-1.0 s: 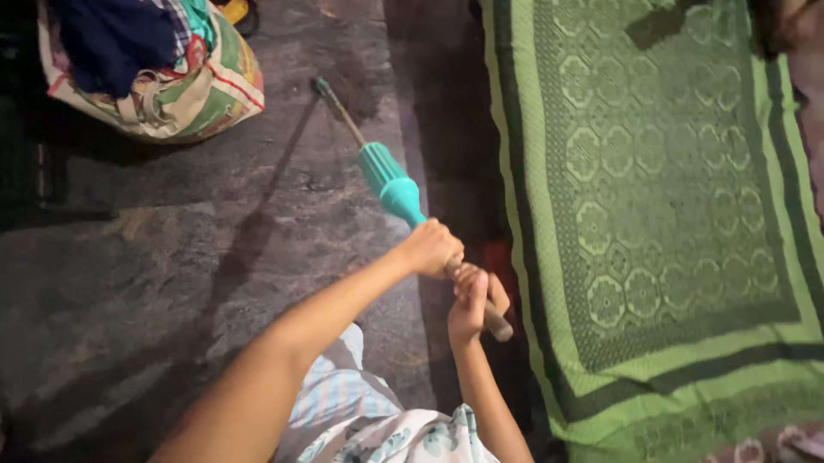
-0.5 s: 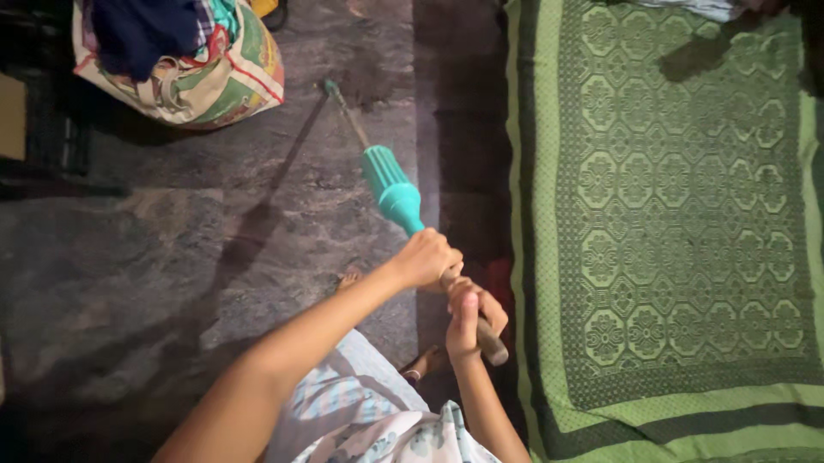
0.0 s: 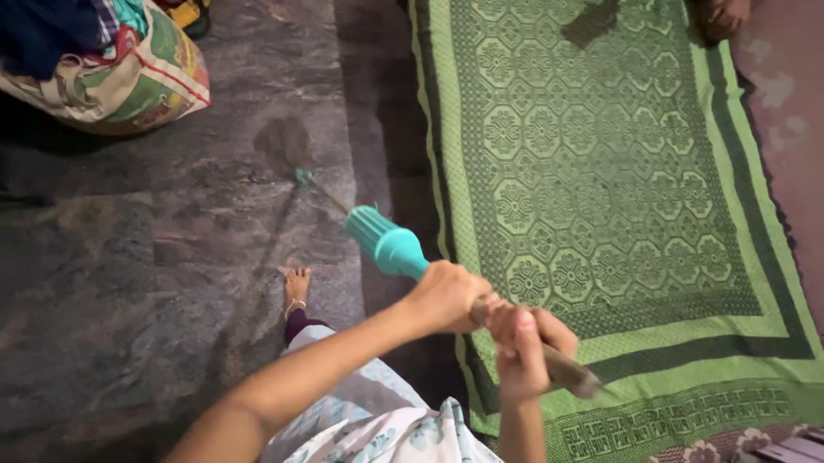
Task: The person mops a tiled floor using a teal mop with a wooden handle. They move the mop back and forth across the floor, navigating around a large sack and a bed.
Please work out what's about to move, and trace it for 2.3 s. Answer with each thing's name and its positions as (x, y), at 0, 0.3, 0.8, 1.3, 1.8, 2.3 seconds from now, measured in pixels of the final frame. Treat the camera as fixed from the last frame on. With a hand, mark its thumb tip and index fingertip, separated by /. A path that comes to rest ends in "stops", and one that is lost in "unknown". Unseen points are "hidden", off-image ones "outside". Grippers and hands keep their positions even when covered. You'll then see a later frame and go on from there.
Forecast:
teal mop with wooden handle: (394, 248) (432, 283) (382, 158) (320, 47) (413, 82) (485, 112)
left hand: (492, 305)/(478, 302) (516, 329)/(512, 324) (460, 195)/(450, 197) (401, 82)/(388, 95) (493, 112)/(475, 128) (534, 135)/(551, 115)
right hand: (527, 316)/(520, 345) (585, 353)/(573, 374) (496, 178)/(495, 206) (416, 43)/(419, 73) (509, 97)/(522, 116) (669, 126)/(663, 94)

